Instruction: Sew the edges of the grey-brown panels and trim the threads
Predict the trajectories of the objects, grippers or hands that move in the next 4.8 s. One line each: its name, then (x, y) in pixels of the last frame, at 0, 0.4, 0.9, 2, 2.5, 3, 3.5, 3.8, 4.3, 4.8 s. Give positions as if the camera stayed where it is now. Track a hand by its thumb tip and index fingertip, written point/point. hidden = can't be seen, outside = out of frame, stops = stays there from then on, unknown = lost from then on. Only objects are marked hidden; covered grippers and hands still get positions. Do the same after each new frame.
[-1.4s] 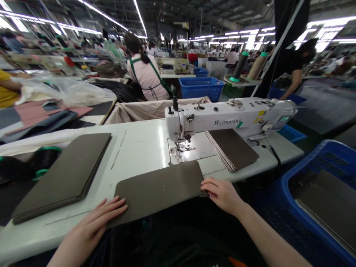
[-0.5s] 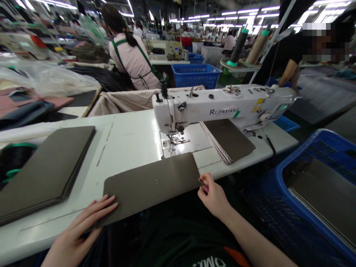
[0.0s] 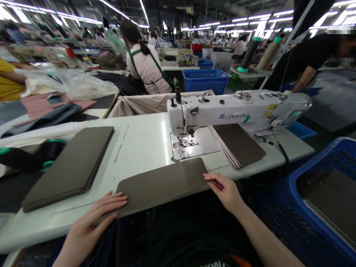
grey-brown panel: (164, 185) (166, 209) (171, 210) (69, 160) (77, 156) stops
grey-brown panel: (239, 144) (239, 144) (239, 144) (239, 144) (239, 140) (184, 185) (166, 180) (168, 175) (171, 171) (170, 170)
pink-handled thread snips: (217, 185) (226, 171) (226, 170) (241, 171) (245, 163) (215, 159) (186, 155) stops
left hand: (115, 214)/(123, 204) (109, 197)/(110, 195) (110, 197)/(117, 193) (72, 190)/(80, 177) unknown
right hand: (210, 183)/(205, 179) (215, 172)/(214, 171) (214, 174)/(214, 172) (230, 169)/(229, 163) (245, 161)/(239, 154) (172, 222)/(170, 220) (188, 155)/(180, 147) stops

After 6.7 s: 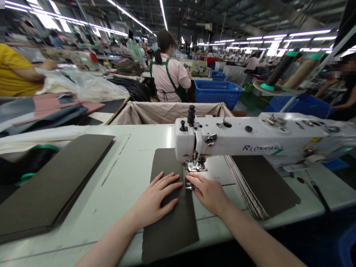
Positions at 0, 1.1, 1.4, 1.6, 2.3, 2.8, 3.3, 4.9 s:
grey-brown panel: (170, 194) (168, 160) (167, 153) (167, 149) (166, 147) (167, 148) (143, 196) (168, 223)
pink-handled thread snips: (195, 189) (195, 189) (195, 189) (196, 190) (196, 189) (196, 189) (196, 189) (249, 240)
left hand: (175, 199)/(184, 185) (175, 198)/(184, 184) (175, 197)/(183, 181) (175, 197)/(183, 180) (176, 196)/(182, 178) (175, 196)/(181, 175) (153, 188)/(152, 176) (162, 230)/(178, 217)
right hand: (197, 189)/(187, 177) (197, 189)/(187, 177) (198, 189)/(187, 178) (198, 189)/(187, 178) (199, 189)/(187, 177) (198, 189)/(187, 178) (198, 191)/(189, 181) (246, 244)/(245, 249)

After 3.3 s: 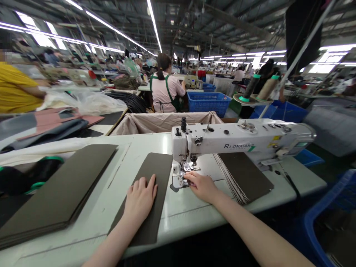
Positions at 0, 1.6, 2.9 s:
grey-brown panel: (146, 193) (179, 214) outside
pink-handled thread snips: (191, 184) (233, 218) (230, 215)
left hand: (155, 185)/(153, 176) (164, 219)/(177, 208) unknown
right hand: (192, 185)/(184, 178) (231, 221)/(231, 226) (218, 220)/(217, 215)

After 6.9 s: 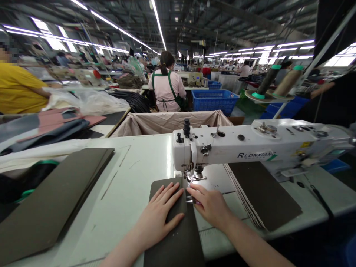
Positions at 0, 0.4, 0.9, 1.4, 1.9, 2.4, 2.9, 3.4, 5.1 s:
grey-brown panel: (171, 230) (170, 229) (170, 226) (170, 224) (169, 212) (168, 193) (166, 176) (165, 165) hidden
left hand: (180, 215)/(184, 190) (180, 214)/(185, 189) (179, 212)/(184, 190) (176, 208)/(184, 194) stops

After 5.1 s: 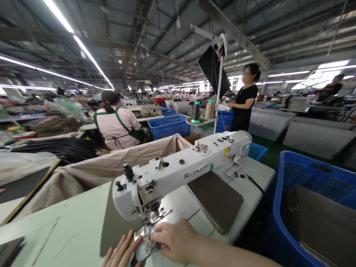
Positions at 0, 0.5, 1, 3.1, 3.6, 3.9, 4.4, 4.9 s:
grey-brown panel: (216, 198) (216, 198) (216, 198) (216, 198) (216, 201) outside outside outside
pink-handled thread snips: hidden (172, 259) outside (229, 257) (238, 238) (202, 245) (150, 254) (161, 250)
right hand: (159, 253)/(152, 239) (172, 266)/(162, 257) outside (219, 261)/(213, 241) (235, 237)/(222, 225) unknown

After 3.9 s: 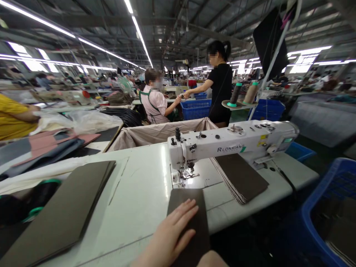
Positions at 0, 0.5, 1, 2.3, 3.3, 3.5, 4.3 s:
grey-brown panel: (188, 226) (151, 232) (172, 219) (167, 190) (166, 176) (170, 187) (166, 174)
pink-handled thread snips: (223, 199) (184, 192) (191, 193) hidden hidden (190, 189) (191, 192)
left hand: (186, 229)/(194, 209) (160, 224)/(164, 205) (181, 203)/(182, 187) unknown

